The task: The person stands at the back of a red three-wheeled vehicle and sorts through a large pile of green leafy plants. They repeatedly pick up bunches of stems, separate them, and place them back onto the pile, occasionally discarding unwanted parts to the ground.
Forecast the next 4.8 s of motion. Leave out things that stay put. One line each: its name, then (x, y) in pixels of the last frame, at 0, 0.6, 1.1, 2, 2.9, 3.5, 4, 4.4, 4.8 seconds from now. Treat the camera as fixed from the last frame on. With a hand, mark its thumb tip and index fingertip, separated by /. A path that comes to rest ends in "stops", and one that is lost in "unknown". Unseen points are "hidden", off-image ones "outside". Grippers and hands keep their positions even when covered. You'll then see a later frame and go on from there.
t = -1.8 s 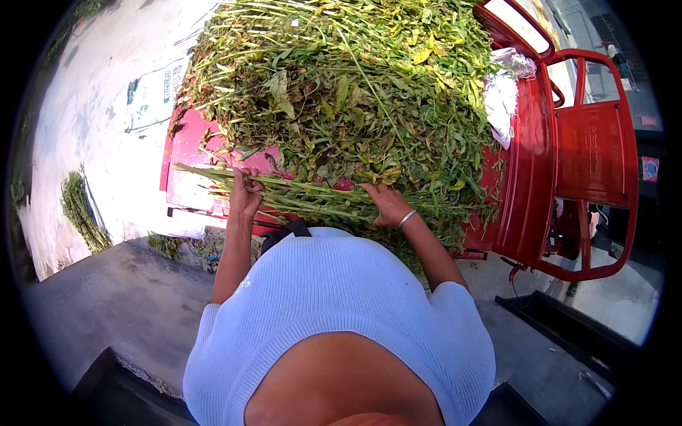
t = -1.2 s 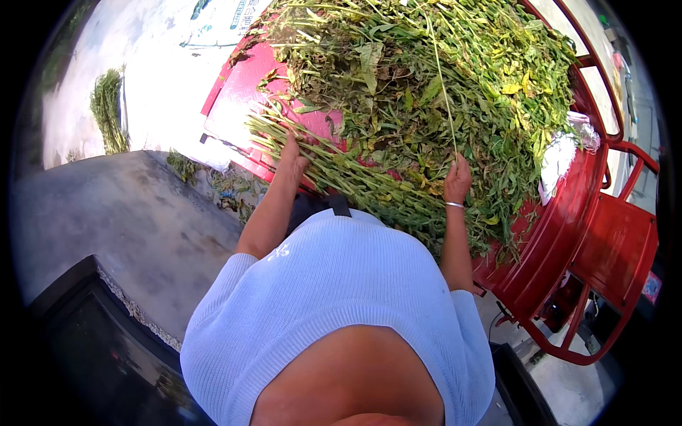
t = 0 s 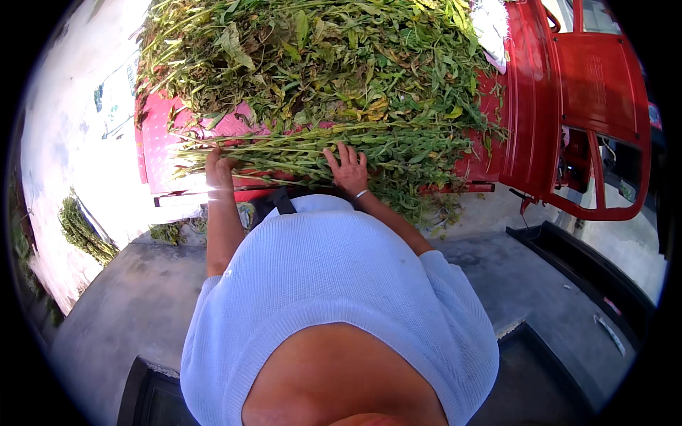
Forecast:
bundle of trimmed sesame stalks: (309, 155) (292, 150) stops
bunch of sesame stalks with pods: hidden hidden hidden (230, 14) (260, 59) (240, 84) (256, 89) (245, 83) (245, 61)
left hand: (214, 151)/(225, 148) (224, 147)/(224, 146) (232, 134)/(220, 133) (156, 43)/(148, 40) (183, 95)/(189, 85) (172, 107)/(170, 99) (180, 127)/(190, 116) (172, 126)/(183, 114) (126, 129)/(148, 120)
right hand: (337, 169)/(328, 150) (342, 139)/(332, 120) (329, 61)/(329, 46) outside outside (246, 49)/(254, 42) (239, 60)/(238, 46) (260, 60)/(254, 55) (264, 82)/(264, 62)

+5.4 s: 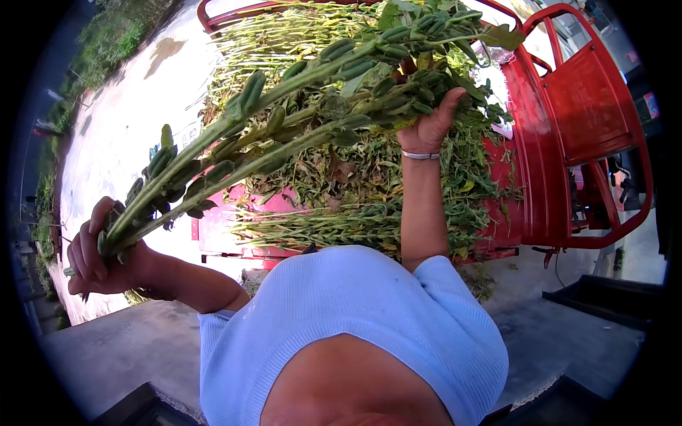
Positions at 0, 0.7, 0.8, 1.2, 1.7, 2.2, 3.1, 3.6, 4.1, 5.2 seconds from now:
bunch of sesame stalks with pods: (293, 112) (327, 167) (328, 162) (344, 168) (347, 162) (346, 156) (328, 144) (344, 148) (343, 148) (358, 157)
handful of green leaves: hidden (412, 181) (423, 167) (412, 125) (419, 124) (408, 151) (384, 152) (404, 206) (353, 204) (304, 171)
left hand: (74, 284)/(97, 278) (208, 174)/(229, 186) (205, 177)/(227, 190) (212, 200)/(233, 207) (189, 183)/(217, 195) (182, 174)/(210, 191) (205, 144)/(231, 163) (205, 143)/(230, 159) (218, 141)/(242, 155) (240, 139)/(259, 152)
right hand: (462, 94)/(417, 60) (423, 179)/(424, 178) (418, 161)/(430, 151) (398, 134)/(407, 125) (432, 129)/(430, 123) (408, 131)/(405, 125) (388, 170)/(393, 167) (435, 192)/(419, 180) (360, 185)/(360, 175) (298, 203)/(293, 193)

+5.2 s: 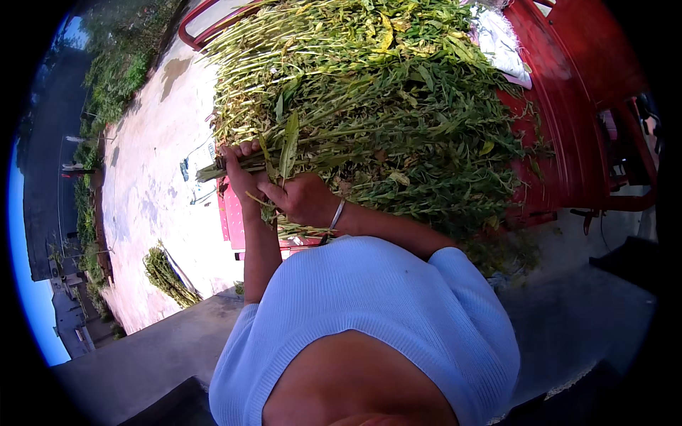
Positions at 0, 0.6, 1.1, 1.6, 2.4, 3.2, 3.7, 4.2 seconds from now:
bunch of sesame stalks with pods: (341, 138) (354, 130) (328, 117) (314, 80) (340, 200) (347, 213) (345, 204) hidden
handful of green leaves: (281, 165) (444, 174) (488, 179) hidden hidden hidden hidden hidden
left hand: (219, 150)/(239, 157) (207, 155)/(232, 165) (112, 222)/(142, 219) (94, 220)/(119, 218) (200, 219)/(217, 234) (265, 217)/(270, 220) (274, 220)/(271, 227) (275, 200)/(269, 199)
right hand: (281, 197)/(273, 188) (453, 148)/(455, 154) (499, 160)/(503, 165) (528, 236)/(550, 227) (474, 176)/(444, 142) (397, 218)/(409, 219) (396, 213)/(412, 205) (345, 111)/(334, 96)

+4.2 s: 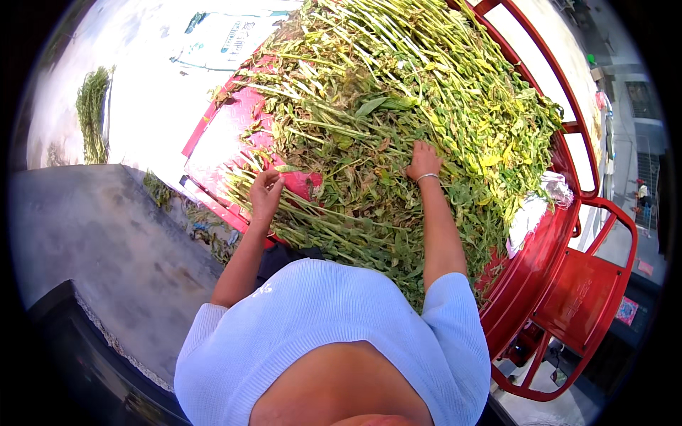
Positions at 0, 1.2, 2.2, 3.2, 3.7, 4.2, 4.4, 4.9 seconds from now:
small bunch of sesame stalks: hidden (366, 186) (335, 198) (406, 257) (400, 212) (398, 207) (393, 208) (429, 271)
left hand: (284, 181)/(276, 171) (275, 115)/(294, 120) (288, 159)/(297, 155) (324, 276)/(355, 290) (344, 160)/(357, 170) (361, 159)/(368, 150) (373, 170)/(372, 147) (369, 224)/(372, 238)
right hand: (411, 167)/(417, 146) (445, 230)/(456, 233) (363, 194)/(358, 184) (462, 282)/(473, 279) (433, 166)/(446, 152) (460, 190)/(461, 181) (435, 234)/(435, 225) (434, 284)/(415, 261)

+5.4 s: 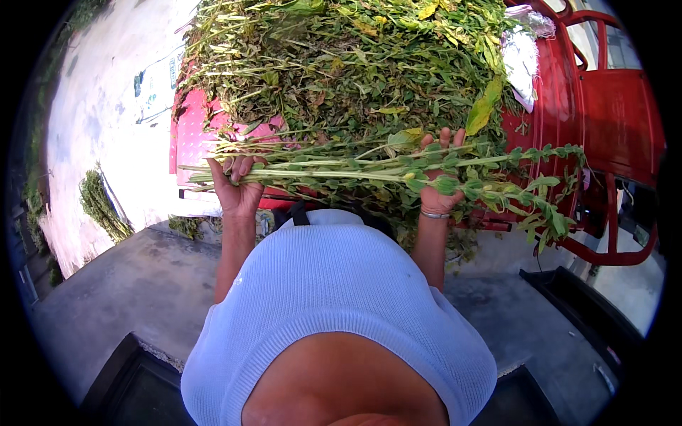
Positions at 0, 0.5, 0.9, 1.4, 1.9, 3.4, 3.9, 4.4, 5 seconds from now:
small bunch of sesame stalks: (352, 170) (342, 177) (333, 165) (312, 160) (312, 160) hidden hidden hidden hidden
bunch of yellow-green sesame stalks: hidden hidden hidden hidden hidden (309, 73) (295, 81) (291, 70) (314, 80)
left hand: (205, 157)/(224, 172) (230, 159)/(245, 162) (246, 153)/(254, 159) (230, 149)/(238, 151) (261, 166)/(243, 159) (246, 93)/(254, 86) (252, 81)/(255, 74) (239, 91)/(254, 50) (258, 91)/(269, 66)
right hand: (484, 186)/(463, 131) (402, 179)/(397, 168) (376, 199)/(382, 188) (340, 177)/(336, 144) (335, 146)/(333, 117) (384, 53)/(380, 27) (322, 59)/(321, 55) (335, 65)/(326, 53) (337, 90)/(337, 82)

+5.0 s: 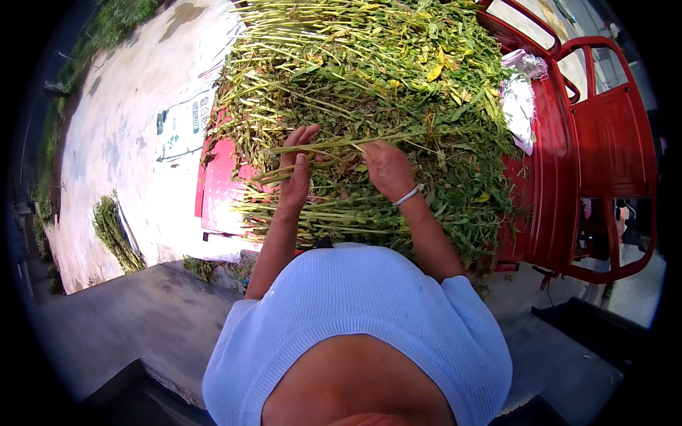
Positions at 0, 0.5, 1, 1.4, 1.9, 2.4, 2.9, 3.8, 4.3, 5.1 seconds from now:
bunch of yellow-green sesame stalks: (346, 147) (380, 153) (370, 156) (356, 156) (326, 146) (327, 154) (309, 152) (319, 151) (330, 159) (334, 202)
left hand: (302, 154)/(310, 133) (312, 166)/(320, 164) (278, 163)/(293, 174) (278, 163)/(288, 175) (268, 147)/(266, 137) (261, 138)/(265, 129) (259, 141)/(264, 139) (266, 143)/(272, 138) (250, 149)/(255, 137) (123, 279)/(154, 275)
right hand: (364, 155)/(364, 148) (332, 201)/(339, 206) (411, 162)/(418, 172) (502, 227)/(516, 220) (346, 124)/(344, 118) (371, 151)/(368, 150) (262, 125)/(266, 132) (370, 95)/(375, 90) (391, 154)/(386, 148) (509, 162)/(483, 116)

